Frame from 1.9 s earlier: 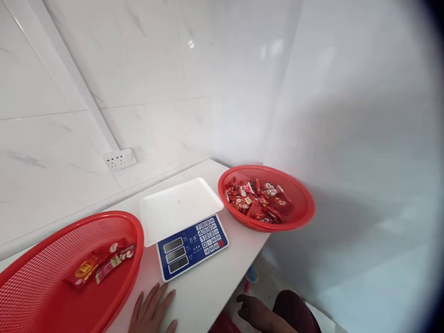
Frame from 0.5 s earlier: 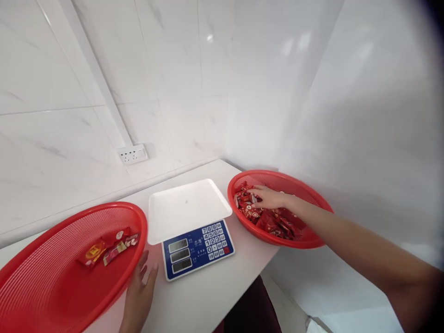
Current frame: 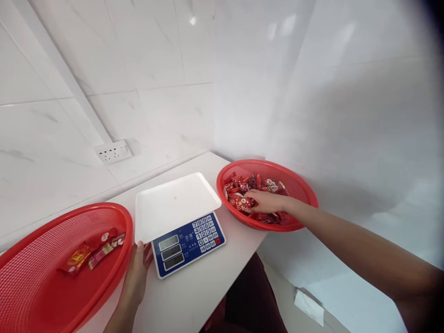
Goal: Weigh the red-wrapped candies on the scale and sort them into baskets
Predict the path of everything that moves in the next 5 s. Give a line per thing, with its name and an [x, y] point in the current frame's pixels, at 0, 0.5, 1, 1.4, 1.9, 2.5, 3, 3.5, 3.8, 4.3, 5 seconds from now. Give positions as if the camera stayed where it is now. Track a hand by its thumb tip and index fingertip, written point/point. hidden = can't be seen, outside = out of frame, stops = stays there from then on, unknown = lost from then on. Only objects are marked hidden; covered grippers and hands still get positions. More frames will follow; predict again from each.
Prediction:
red candy with white picture: hidden hidden hidden [190, 207] [160, 221] [165, 219] [157, 219] [154, 218] [158, 215] stops
small red candy with gold label: hidden hidden hidden [210, 213] [179, 239] [182, 236] [187, 209] [176, 199] stops
left hand: [142, 239]/[148, 231] [153, 255]/[132, 249] [172, 256]/[151, 240] [181, 228]/[177, 208] [154, 221]/[160, 219] [156, 218]/[161, 212] [156, 221]/[156, 211] [153, 218]/[155, 210] [154, 218]/[155, 211] [157, 217]/[158, 212] [156, 219]/[159, 213]
right hand: [249, 210]/[244, 203] [256, 185]/[256, 187] [242, 182]/[245, 184] [195, 201]/[194, 205] [162, 230]/[171, 235] [165, 225]/[172, 233] [184, 207]/[184, 196] [229, 188]/[225, 178] [242, 205]/[234, 192] [243, 205]/[231, 191] [257, 178]/[254, 177]

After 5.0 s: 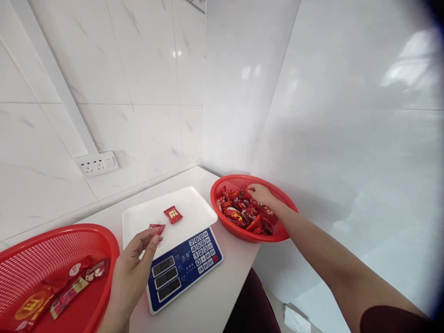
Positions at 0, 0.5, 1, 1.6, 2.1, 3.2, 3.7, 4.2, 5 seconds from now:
red candy with white picture: [157, 229] [149, 236] [149, 236] [149, 236] [154, 230] stops
large red candy with yellow lettering: hidden [191, 220] [180, 242] [176, 235] [171, 231] stops
left hand: [158, 237]/[157, 231] [174, 243]/[175, 229] [178, 252]/[179, 238] [148, 246]/[145, 219] [160, 245]/[161, 225] [165, 242]/[163, 224] [163, 242]/[162, 223] [163, 243]/[163, 225] [172, 248]/[176, 231]
right hand: [248, 192]/[245, 191] [203, 216]/[198, 206] [195, 226]/[183, 220] [186, 237]/[181, 215] [174, 251]/[167, 231] [227, 205]/[225, 201] [226, 202]/[223, 194] unknown

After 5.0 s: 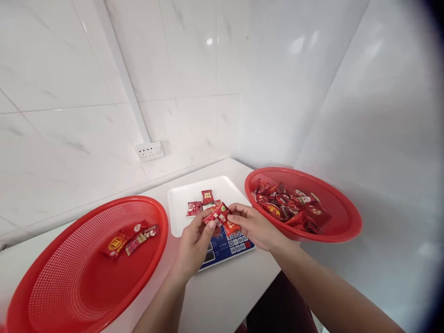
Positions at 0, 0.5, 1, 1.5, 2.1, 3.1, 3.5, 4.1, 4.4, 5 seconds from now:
red candy with white lettering: [217, 215] [215, 222] [219, 228] [217, 224] [229, 199] [210, 208] stops
tiny orange-red candy: [232, 227] [237, 236] hidden hidden hidden [218, 194] stops
left hand: [214, 221]/[216, 209] [208, 219]/[211, 213] [214, 224]/[214, 214] [211, 222]/[206, 205] [179, 209]/[173, 196] [175, 209]/[168, 195] [182, 208]/[174, 194] [193, 209]/[184, 195] stops
right hand: [228, 214]/[227, 212] [232, 217]/[223, 221] [225, 223]/[216, 221] [224, 224]/[215, 222] [232, 200]/[231, 203] [233, 212]/[230, 202] [245, 259]/[244, 265] stops

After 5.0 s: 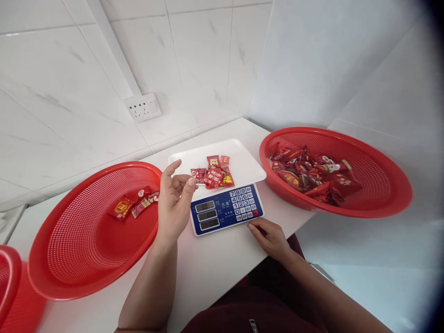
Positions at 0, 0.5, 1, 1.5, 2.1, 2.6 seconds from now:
red candy with white lettering: [214, 176] [214, 176] [214, 176] [214, 176] [214, 177] [205, 159]
left hand: [193, 180]/[182, 162] [192, 180]/[181, 162] [199, 182]/[194, 167] [204, 189]/[200, 172] [222, 185]/[219, 168] [205, 164]/[209, 151]
right hand: [250, 225]/[248, 230] [250, 226]/[248, 230] [257, 209]/[252, 208] [262, 218]/[259, 218] [268, 214]/[263, 214] [270, 214]/[264, 214]

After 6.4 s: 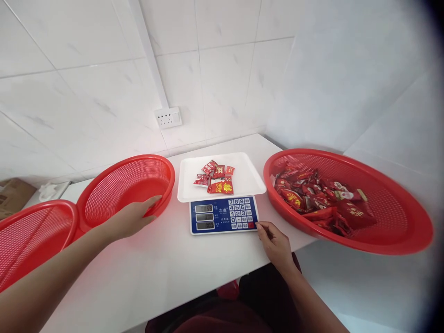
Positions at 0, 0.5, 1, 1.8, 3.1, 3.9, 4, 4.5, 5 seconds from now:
red candy with white picture: [202, 179] [202, 179] [189, 171] hidden hidden hidden hidden [153, 198] [153, 198]
red candy with white lettering: [210, 167] [210, 167] [210, 167] [210, 163] hidden hidden hidden [136, 216] [136, 216]
left hand: [158, 212]/[161, 195] [192, 191]/[197, 179] [185, 177]/[190, 171] [210, 166]/[211, 159] [190, 175]/[190, 165] [174, 172]/[174, 173] [179, 176]/[176, 174] [233, 175]/[234, 175] [168, 183]/[172, 183]

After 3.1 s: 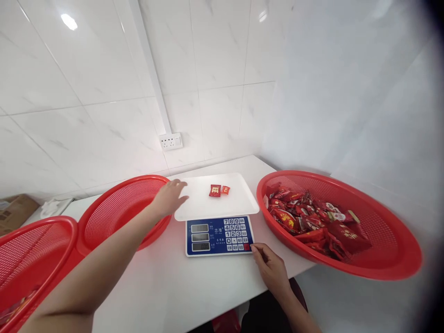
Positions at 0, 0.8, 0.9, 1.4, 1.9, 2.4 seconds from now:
left hand: [186, 194]/[187, 185] [172, 191]/[172, 192] [177, 194]/[174, 193] [228, 195]/[229, 195] [166, 201]/[169, 202] [198, 203]/[201, 194]
right hand: [252, 247]/[249, 248] [252, 247]/[249, 250] [252, 247]/[249, 250] [252, 247]/[249, 248] [252, 247]/[248, 250] [274, 239]/[266, 233]

